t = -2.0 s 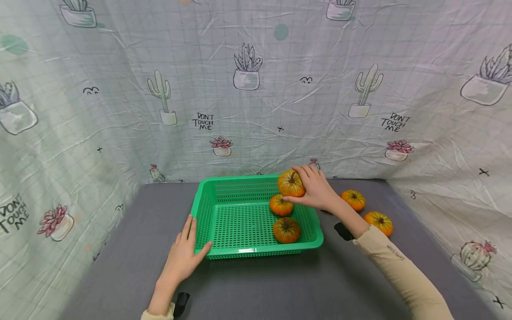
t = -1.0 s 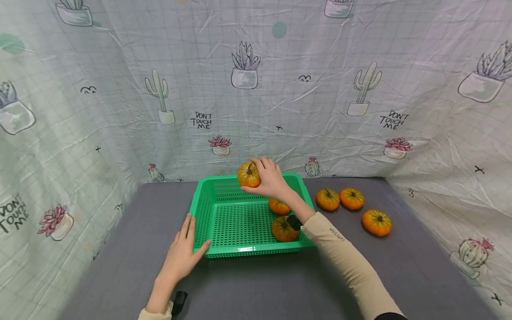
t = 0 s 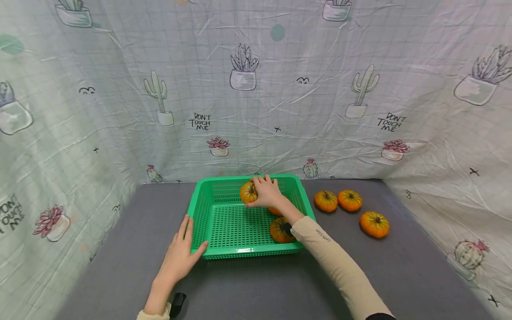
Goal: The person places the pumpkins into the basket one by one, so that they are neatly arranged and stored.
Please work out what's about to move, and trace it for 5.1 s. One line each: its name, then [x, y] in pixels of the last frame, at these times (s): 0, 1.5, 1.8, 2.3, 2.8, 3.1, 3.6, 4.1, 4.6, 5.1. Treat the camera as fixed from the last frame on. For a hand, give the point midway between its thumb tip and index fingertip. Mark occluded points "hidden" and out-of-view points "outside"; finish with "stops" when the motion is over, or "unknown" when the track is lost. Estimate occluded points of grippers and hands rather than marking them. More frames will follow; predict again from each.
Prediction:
small orange pumpkin: [250, 193] [255, 209] stops
right hand: [245, 194] [250, 207] [251, 208] [248, 203] [264, 200] [279, 209] [308, 224] [344, 225] [376, 224] [383, 220]

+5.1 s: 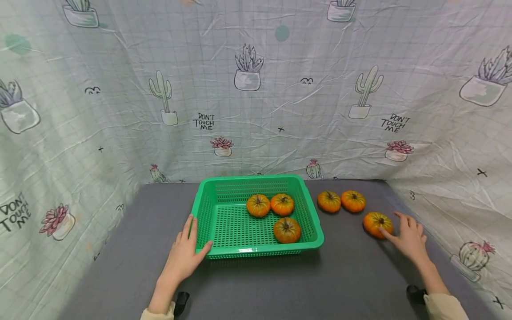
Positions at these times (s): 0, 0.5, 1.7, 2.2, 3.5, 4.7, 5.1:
small orange pumpkin: [378, 226] [378, 226] [377, 224] [376, 224] [367, 218] [332, 219] [316, 221]
right hand: [386, 221] [382, 218] [373, 223] [372, 221] [363, 216] [327, 218] [309, 221]

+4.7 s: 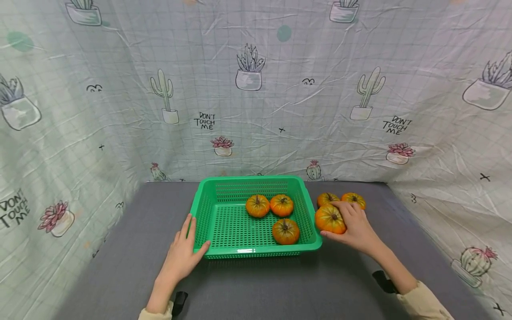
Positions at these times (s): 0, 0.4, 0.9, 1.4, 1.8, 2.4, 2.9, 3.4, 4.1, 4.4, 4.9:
small orange pumpkin: [330, 220] [314, 222] [292, 227] [276, 221] [264, 215] [258, 221] [259, 226] [260, 232] stops
right hand: [325, 219] [307, 222] [284, 228] [269, 222] [257, 215] [251, 223] [251, 228] [253, 230] [259, 222] [270, 218] [288, 220]

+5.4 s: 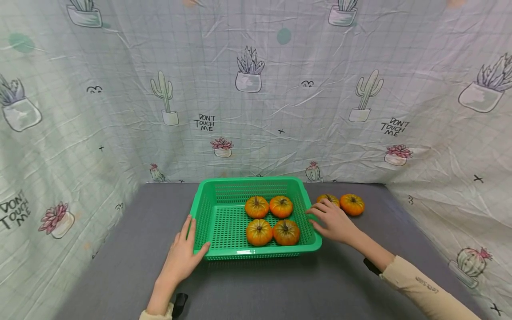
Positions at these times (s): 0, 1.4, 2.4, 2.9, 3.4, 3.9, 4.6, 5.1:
right hand: [307, 220] [330, 199] [325, 197] [324, 199] [323, 200] [323, 203] [324, 207] [324, 209]

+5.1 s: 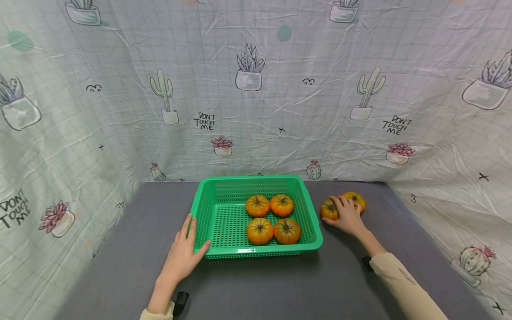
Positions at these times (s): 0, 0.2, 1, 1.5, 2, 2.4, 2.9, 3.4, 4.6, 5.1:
small orange pumpkin: [332, 211] [332, 211] [333, 210] [331, 206] [321, 203] [313, 202] [299, 202] [283, 200] [247, 193] [245, 198]
right hand: [325, 208] [325, 209] [327, 210] [325, 205] [313, 203] [304, 202] [290, 202] [274, 199] [240, 191] [236, 197]

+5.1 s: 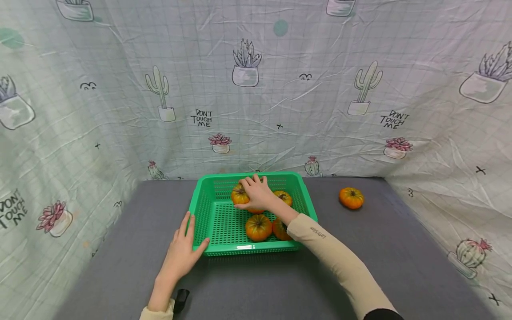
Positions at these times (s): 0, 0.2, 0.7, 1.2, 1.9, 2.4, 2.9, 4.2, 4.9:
small orange pumpkin: [243, 196] [240, 196] [234, 199] [233, 200] [231, 207] stops
right hand: [234, 195] [232, 196] [226, 198] [224, 199] [226, 203] [227, 205] [232, 201] [301, 201] [334, 200]

